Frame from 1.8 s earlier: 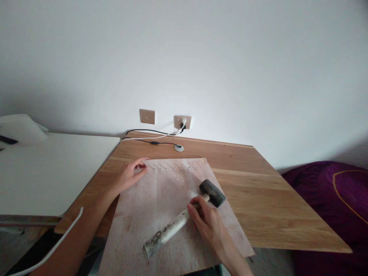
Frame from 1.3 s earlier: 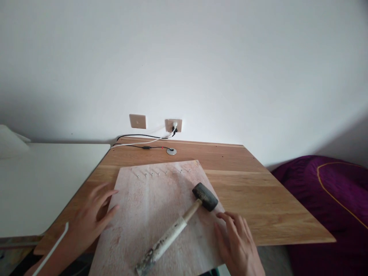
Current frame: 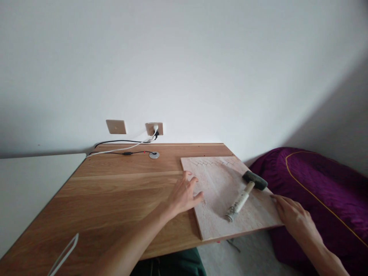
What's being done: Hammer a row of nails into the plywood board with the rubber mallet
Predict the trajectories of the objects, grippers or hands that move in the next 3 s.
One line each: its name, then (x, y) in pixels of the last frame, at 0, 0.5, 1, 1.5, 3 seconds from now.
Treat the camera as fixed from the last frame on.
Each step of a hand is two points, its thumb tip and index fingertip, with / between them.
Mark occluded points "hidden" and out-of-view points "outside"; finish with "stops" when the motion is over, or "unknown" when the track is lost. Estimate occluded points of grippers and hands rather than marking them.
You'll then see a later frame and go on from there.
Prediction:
left hand: (203, 195)/(199, 185) (169, 177)/(168, 179) (151, 160)/(160, 166) (160, 173)/(158, 167) (155, 162)/(157, 169)
right hand: (275, 203)/(269, 199) (227, 206)/(220, 200) (163, 207)/(159, 196) (162, 208)/(158, 199) (264, 195)/(270, 193)

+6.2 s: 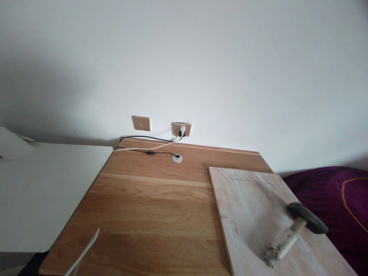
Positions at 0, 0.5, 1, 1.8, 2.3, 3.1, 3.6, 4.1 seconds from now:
plywood board: (266, 219) (266, 219) (266, 219) (258, 220) (212, 226) (175, 234) (169, 227) (169, 227)

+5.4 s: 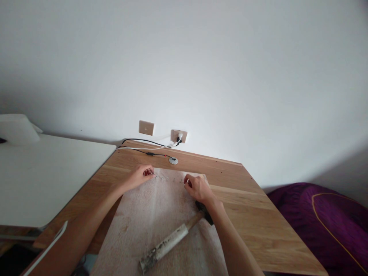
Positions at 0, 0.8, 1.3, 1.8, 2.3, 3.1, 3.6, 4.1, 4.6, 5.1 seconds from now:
small steel nail: (186, 182) (184, 195) (184, 195) (184, 195) (184, 195) (184, 195) (184, 195) (184, 195) (184, 195) hidden
small steel nail: (152, 174) (150, 193) (150, 193) (150, 193) (150, 193) (150, 193) hidden hidden hidden hidden
left hand: (155, 175)/(153, 176) (156, 176)/(158, 176) (155, 178)/(159, 178) (154, 179)/(160, 178) (155, 177)/(160, 179) (158, 178)/(154, 179) (161, 182)/(157, 184) (162, 182)/(158, 186) (159, 178)/(164, 177) (158, 180)/(164, 179)
right hand: (188, 184)/(184, 184) (189, 180)/(190, 182) (189, 179)/(189, 183) (189, 180)/(188, 183) (189, 180)/(189, 184) (190, 180)/(187, 182) (190, 180)/(187, 182) (190, 179)/(187, 180) (189, 179)/(187, 181) (167, 203)/(166, 206)

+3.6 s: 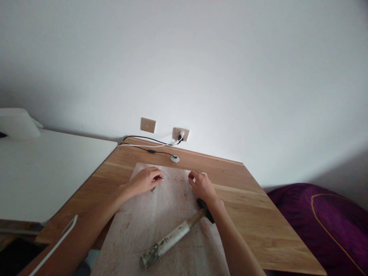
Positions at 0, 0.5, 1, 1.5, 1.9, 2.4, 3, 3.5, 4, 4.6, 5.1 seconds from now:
left hand: (163, 179)/(159, 181) (164, 180)/(160, 183) (161, 176)/(165, 175) (159, 177)/(165, 177) (156, 177)/(164, 176) (154, 177)/(162, 174) (154, 176)/(162, 173) stops
right hand: (191, 178)/(188, 180) (191, 177)/(188, 178) (191, 177)/(189, 179) (168, 201)/(168, 203) (167, 203)/(163, 204) (163, 175)/(163, 175) (167, 176)/(162, 178) (168, 174)/(162, 177) (171, 177)/(167, 178) stops

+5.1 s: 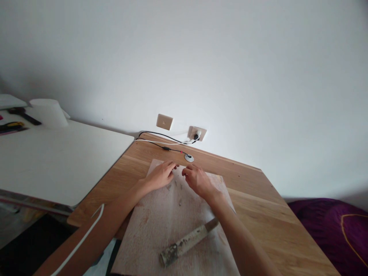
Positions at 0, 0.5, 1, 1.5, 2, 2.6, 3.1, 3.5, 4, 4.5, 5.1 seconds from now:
plywood board: (180, 216) (180, 216) (180, 216) (180, 216) (180, 216) (180, 216) (180, 216) (180, 216) (180, 216) (175, 212) (157, 205)
left hand: (170, 173)/(178, 169) (171, 174)/(179, 169) (170, 173)/(179, 170) (170, 173)/(178, 172) (170, 173)/(178, 171) (170, 173)/(178, 172) (171, 173)/(178, 172) (170, 173)/(179, 172) (174, 174)/(179, 172) (138, 216)/(144, 195) (118, 200)/(122, 183)
right hand: (187, 176)/(182, 177) (175, 201)/(175, 202) (192, 176)/(192, 179) (195, 177)/(189, 179) (192, 179)/(188, 179) (201, 177)/(197, 180) (203, 179)/(196, 181) (196, 194)/(189, 197) (246, 227)/(245, 217) (235, 238)/(230, 227) (214, 237)/(208, 226)

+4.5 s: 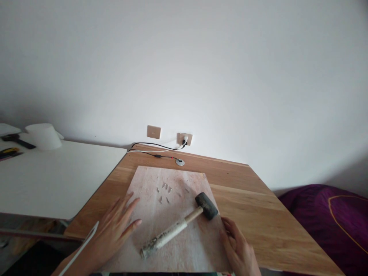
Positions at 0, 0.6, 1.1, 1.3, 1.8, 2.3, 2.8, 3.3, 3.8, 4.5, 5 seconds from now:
plywood board: (168, 215) (150, 209) (137, 206) (137, 206) (147, 209) (187, 226) stops
rubber mallet with white handle: (186, 222) (186, 222) (186, 222) (186, 222) (186, 222) (186, 222) (186, 222) (221, 231) (223, 227) stops
left hand: (133, 222)/(137, 202) (113, 210)/(116, 193) (96, 197)/(94, 189) (90, 197)/(89, 193) (100, 201)/(98, 195) (140, 220)/(141, 212) (154, 206)/(155, 200) (164, 208)/(166, 199) stops
right hand: (222, 229)/(219, 220) (202, 230)/(199, 222) (185, 225)/(182, 216) (187, 222)/(184, 217) (200, 223)/(199, 215) (244, 232)/(243, 227) (224, 246)/(218, 230) (218, 231)/(214, 237) (222, 230)/(227, 228) (219, 238)/(217, 241) (220, 235)/(216, 226)

